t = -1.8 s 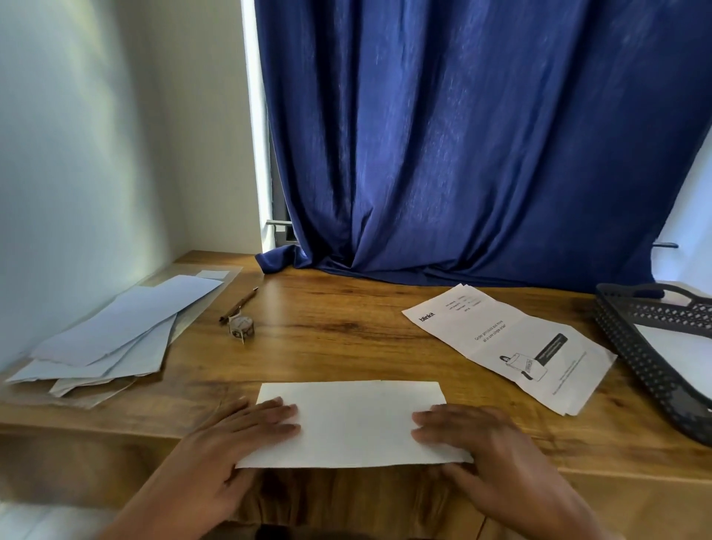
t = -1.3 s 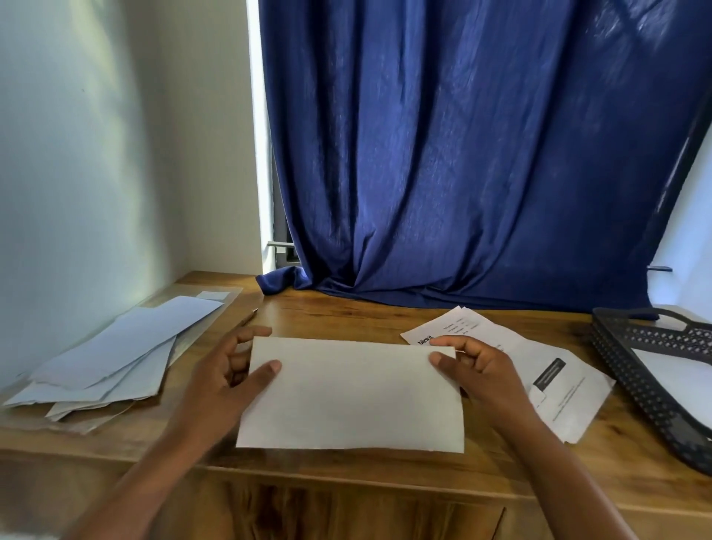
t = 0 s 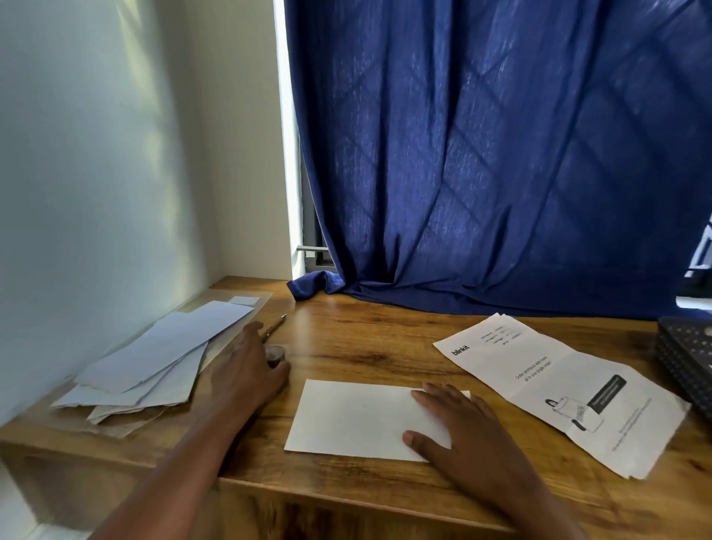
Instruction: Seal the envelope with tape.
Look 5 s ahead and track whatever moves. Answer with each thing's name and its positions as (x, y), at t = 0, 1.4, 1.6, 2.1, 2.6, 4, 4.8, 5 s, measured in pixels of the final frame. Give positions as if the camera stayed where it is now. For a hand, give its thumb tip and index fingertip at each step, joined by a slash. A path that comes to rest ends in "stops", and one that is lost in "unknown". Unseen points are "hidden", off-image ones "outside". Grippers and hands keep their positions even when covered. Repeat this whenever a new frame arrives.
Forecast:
small roll of stamps: (274, 355) (415, 383) (419, 389) (416, 390) (383, 366) (419, 392) (421, 397) (414, 389)
single postage stamp: hidden hidden hidden (435, 392) (448, 382) (442, 386) stops
left hand: (287, 357)/(261, 325) (420, 397)/(401, 337) (425, 403)/(403, 342) (422, 404)/(402, 343) (392, 380)/(373, 331) (427, 406)/(416, 353) (433, 413)/(419, 347) (426, 404)/(413, 347)
right hand: (405, 430)/(413, 386) (427, 406)/(433, 382) (424, 410)/(438, 382) (440, 394)/(442, 396) (453, 386)/(453, 387) (449, 386)/(445, 383) (445, 393)/(439, 390) (450, 389)/(444, 386)

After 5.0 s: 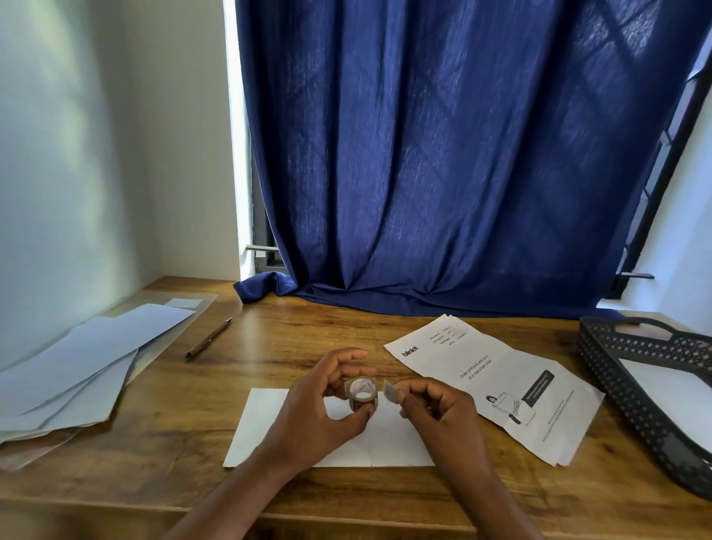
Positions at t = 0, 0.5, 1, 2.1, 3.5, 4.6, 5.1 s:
small roll of stamps: (363, 393) (367, 398) (366, 398) (364, 400) (335, 383) (264, 354) (264, 354)
single postage stamp: (392, 393) (388, 397) (387, 401) (383, 399) (397, 384) (410, 382) (407, 390)
left hand: (375, 407)/(363, 350) (380, 412)/(367, 354) (381, 412)/(366, 355) (382, 417)/(366, 355) (367, 397)/(345, 368) (393, 414)/(390, 385) (390, 420)/(389, 393)
right hand: (398, 391)/(393, 388) (394, 397)/(386, 392) (391, 402)/(382, 396) (389, 405)/(383, 396) (407, 386)/(399, 384) (415, 385)/(414, 379) (401, 411)/(395, 401)

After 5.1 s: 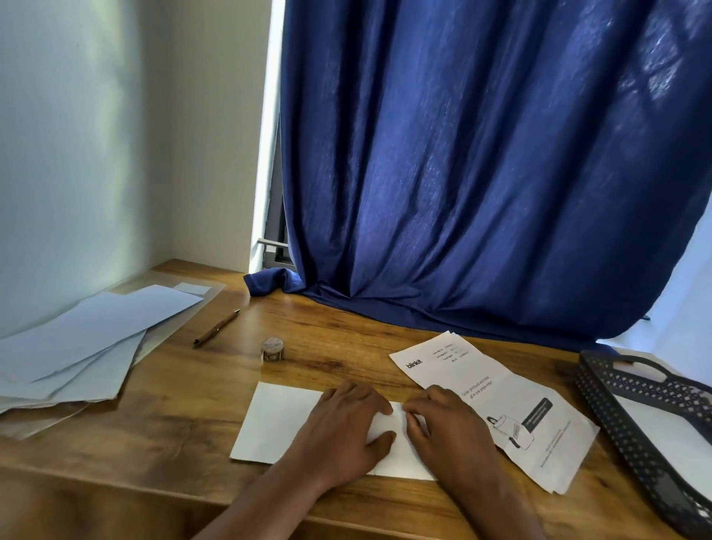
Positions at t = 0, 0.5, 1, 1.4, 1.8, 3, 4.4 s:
white envelope: (339, 432) (339, 432) (339, 432) (339, 432) (339, 432) (339, 432) (382, 433)
single postage stamp: (414, 402) (409, 411) (405, 419) (406, 420) (405, 418) (406, 418) (449, 421)
left hand: (395, 429)/(395, 403) (396, 428)/(398, 396) (395, 428)/(400, 396) (397, 430)/(403, 401) (398, 434)/(403, 414) (399, 431)/(386, 376) (371, 384)/(374, 363)
right hand: (405, 422)/(399, 411) (396, 414)/(389, 402) (402, 437)/(393, 417) (408, 431)/(408, 398) (407, 436)/(404, 403) (413, 425)/(415, 398) (394, 392)/(393, 394)

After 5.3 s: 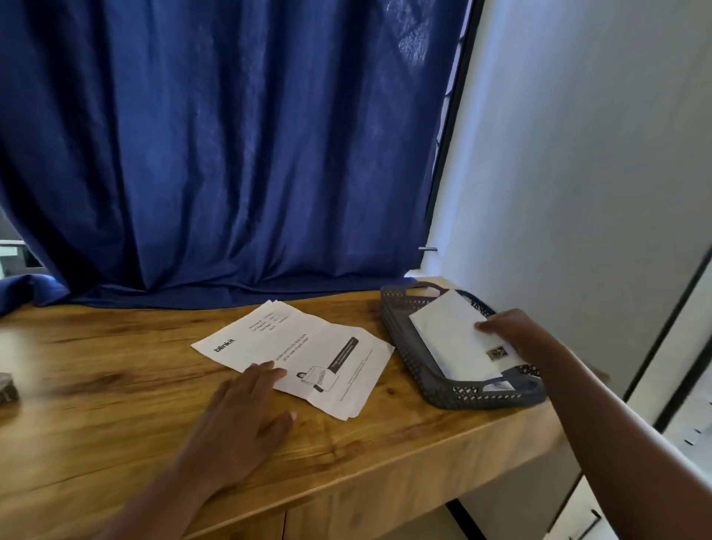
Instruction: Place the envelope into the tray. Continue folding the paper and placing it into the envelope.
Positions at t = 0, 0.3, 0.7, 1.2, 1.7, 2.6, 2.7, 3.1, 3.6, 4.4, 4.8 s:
white envelope: (467, 336) (462, 344) (385, 363) stops
blinkit printed paper sheet: (300, 353) (300, 353) (300, 353) (282, 362) (252, 388) (122, 469) stops
left hand: (297, 407)/(286, 359) (298, 410)/(289, 363) (300, 409)/(290, 367) (290, 413)/(283, 366) (268, 427)/(256, 392) (93, 460)/(95, 406) (86, 430)/(83, 385) (8, 410)/(7, 406) (87, 408)/(101, 370) (146, 447)/(152, 397) (144, 447)/(154, 397)
right hand: (477, 332)/(486, 335) (476, 352)/(487, 338) (395, 309)/(395, 310) (297, 407)/(305, 375) (286, 393)/(290, 372) (144, 463)/(161, 417) (132, 465)/(158, 419) (133, 464)/(159, 419) (139, 466)/(158, 421) (192, 404)/(229, 368) (145, 448)/(167, 397)

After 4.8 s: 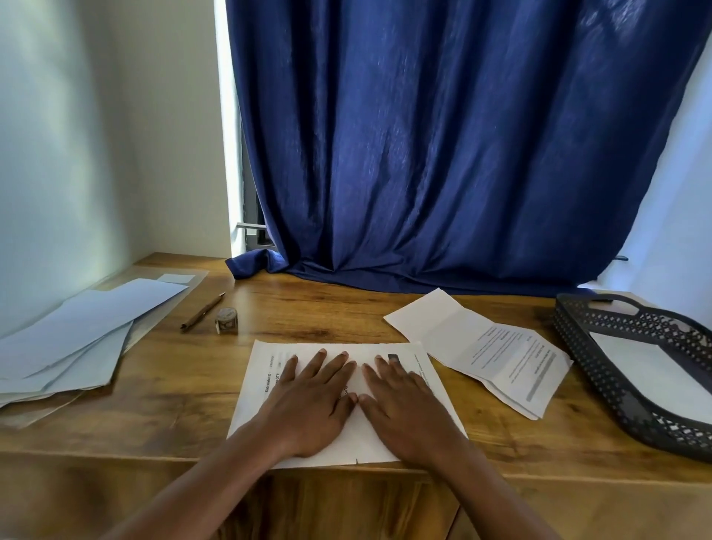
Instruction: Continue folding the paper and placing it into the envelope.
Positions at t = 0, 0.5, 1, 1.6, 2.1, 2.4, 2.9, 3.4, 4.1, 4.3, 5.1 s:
blinkit printed paper sheet: (350, 401) (350, 401) (350, 401) (350, 401) (348, 407) (327, 399) (347, 358) (347, 370) (341, 378) (340, 377) (343, 415)
left hand: (355, 391)/(357, 355) (316, 368)/(308, 337) (362, 410)/(355, 367) (291, 402)/(289, 356) (269, 378)/(275, 362) (173, 336)/(214, 329) (300, 360)/(278, 317) (335, 392)/(338, 353) (325, 387)/(332, 349) (325, 382)/(318, 345) (320, 475)/(330, 412)
right hand: (360, 391)/(365, 356) (375, 396)/(376, 353) (378, 394)/(377, 352) (374, 389)/(376, 357) (269, 507)/(280, 426) (317, 464)/(287, 442) (385, 347)/(393, 342) (359, 371)/(366, 337) (325, 385)/(330, 353) (336, 384)/(356, 350) (379, 487)/(363, 427)

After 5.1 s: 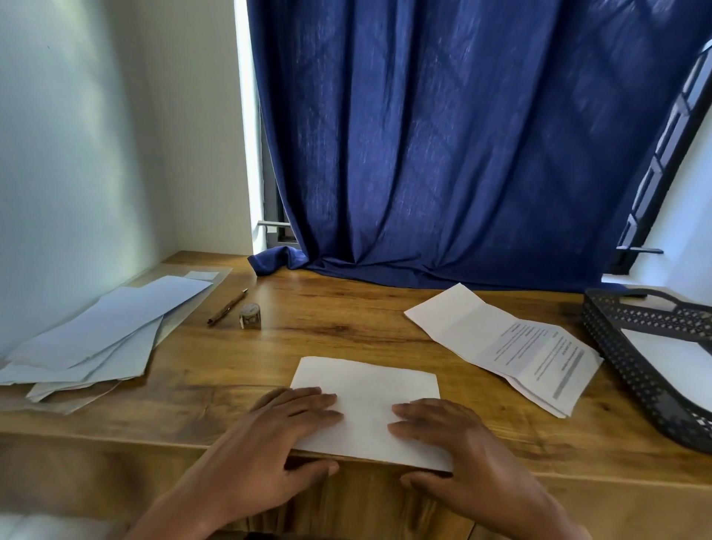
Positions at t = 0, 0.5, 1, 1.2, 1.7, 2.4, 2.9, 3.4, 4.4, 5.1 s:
blinkit printed paper sheet: (366, 409) (364, 383) (365, 392) (368, 391) (360, 391) (367, 435) (375, 359) (370, 370) (369, 372) (374, 375)
white envelope: (109, 321) (109, 321) (109, 321) (109, 321) (109, 321) (109, 321) (109, 321) (109, 321) (119, 314) (127, 191)
left hand: (345, 467)/(353, 406) (325, 366)/(310, 316) (331, 376)/(322, 326) (352, 405)/(361, 360) (320, 402)/(321, 357) (300, 384)/(289, 347) (308, 387)/(297, 352) (234, 314)/(233, 299) (182, 316)/(147, 308) (90, 169)/(97, 175)
right hand: (402, 481)/(386, 422) (412, 375)/(420, 341) (399, 375)/(410, 338) (349, 400)/(354, 361) (382, 409)/(402, 363) (400, 439)/(387, 425) (376, 340)/(375, 342) (367, 346)/(379, 339) (363, 350)/(381, 332) (371, 354)/(359, 343)

